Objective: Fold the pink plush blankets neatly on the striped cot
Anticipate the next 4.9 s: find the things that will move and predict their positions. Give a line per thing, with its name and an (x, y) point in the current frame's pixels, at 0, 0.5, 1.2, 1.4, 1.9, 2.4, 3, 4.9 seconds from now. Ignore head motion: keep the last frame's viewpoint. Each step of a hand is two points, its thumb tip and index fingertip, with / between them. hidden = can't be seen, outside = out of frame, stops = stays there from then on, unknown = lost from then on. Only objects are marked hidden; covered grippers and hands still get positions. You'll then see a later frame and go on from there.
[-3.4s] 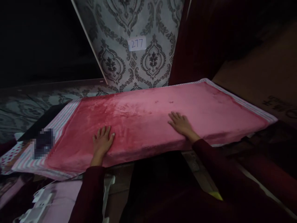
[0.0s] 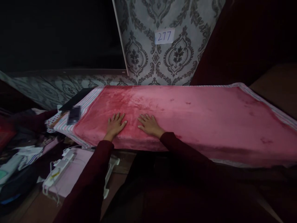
left hand: (125, 121)/(123, 117) (135, 123)/(132, 116) (128, 111)/(125, 105) (125, 110)/(121, 105) (164, 123)/(163, 114) (135, 109)/(134, 104) (126, 109)/(124, 104) (127, 143)/(127, 128)
right hand: (139, 126)/(138, 118) (190, 128)/(192, 121) (190, 128)/(191, 122) (189, 128)/(191, 122) (191, 128)/(193, 120) (184, 121)/(188, 115) (157, 112)/(158, 105) unknown

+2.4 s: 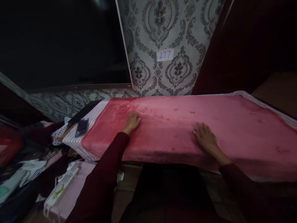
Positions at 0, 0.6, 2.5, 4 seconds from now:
left hand: (141, 119)/(140, 115) (133, 119)/(130, 114) (134, 154)/(134, 139) (116, 130)/(114, 124)
right hand: (192, 131)/(194, 124) (163, 121)/(163, 115) unknown

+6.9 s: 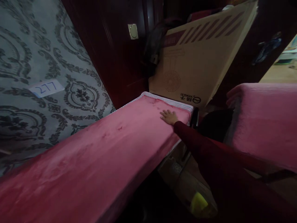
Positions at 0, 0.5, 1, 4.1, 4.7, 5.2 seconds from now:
pink plush blanket: (114, 149) (114, 149) (114, 149) (121, 156) (121, 156) (118, 158)
right hand: (161, 118)/(160, 113) (170, 114)/(172, 110) (123, 156)/(120, 148) (124, 162)/(122, 152) (122, 161)/(120, 152) (120, 161)/(119, 152)

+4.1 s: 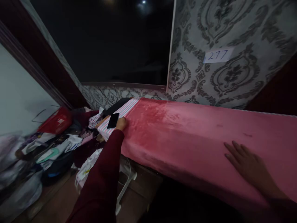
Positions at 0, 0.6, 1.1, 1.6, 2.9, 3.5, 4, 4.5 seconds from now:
pink plush blanket: (216, 146) (219, 146) (220, 146) (222, 150) (229, 158) (241, 166) (280, 159) (287, 151)
left hand: (126, 121)/(126, 120) (128, 118)/(129, 117) (123, 111)/(123, 110) (116, 103)/(117, 100) (115, 95)/(115, 91) (116, 99)/(120, 97) (122, 74)/(119, 77) (105, 60)/(102, 65)
right hand: (228, 156)/(225, 144) (228, 153)/(225, 143) (227, 152)/(225, 143) (225, 150)/(223, 140) (204, 129)/(198, 128) (249, 116)/(246, 117) outside outside

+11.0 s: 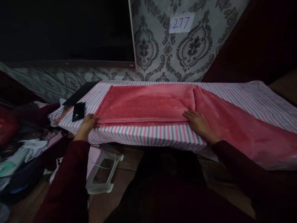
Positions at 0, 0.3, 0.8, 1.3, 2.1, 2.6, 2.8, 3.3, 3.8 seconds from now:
pink plush blanket: (195, 108) (192, 108) (190, 108) (191, 109) (191, 110) (190, 109) (191, 109) (188, 109) (184, 105)
left hand: (99, 116)/(95, 116) (98, 117)/(94, 117) (100, 117)/(95, 118) (97, 119)/(88, 121) (96, 120)/(93, 116) (114, 123)/(119, 122) (115, 127)/(119, 125) (109, 123)/(107, 116) (96, 113)/(96, 115)
right hand: (188, 119)/(180, 114) (189, 120)/(181, 114) (183, 123)/(178, 116) (192, 121)/(182, 117) (183, 125)/(180, 121) (174, 122)/(166, 120) (175, 125)/(168, 124) (164, 124)/(160, 116) (159, 107)/(156, 105)

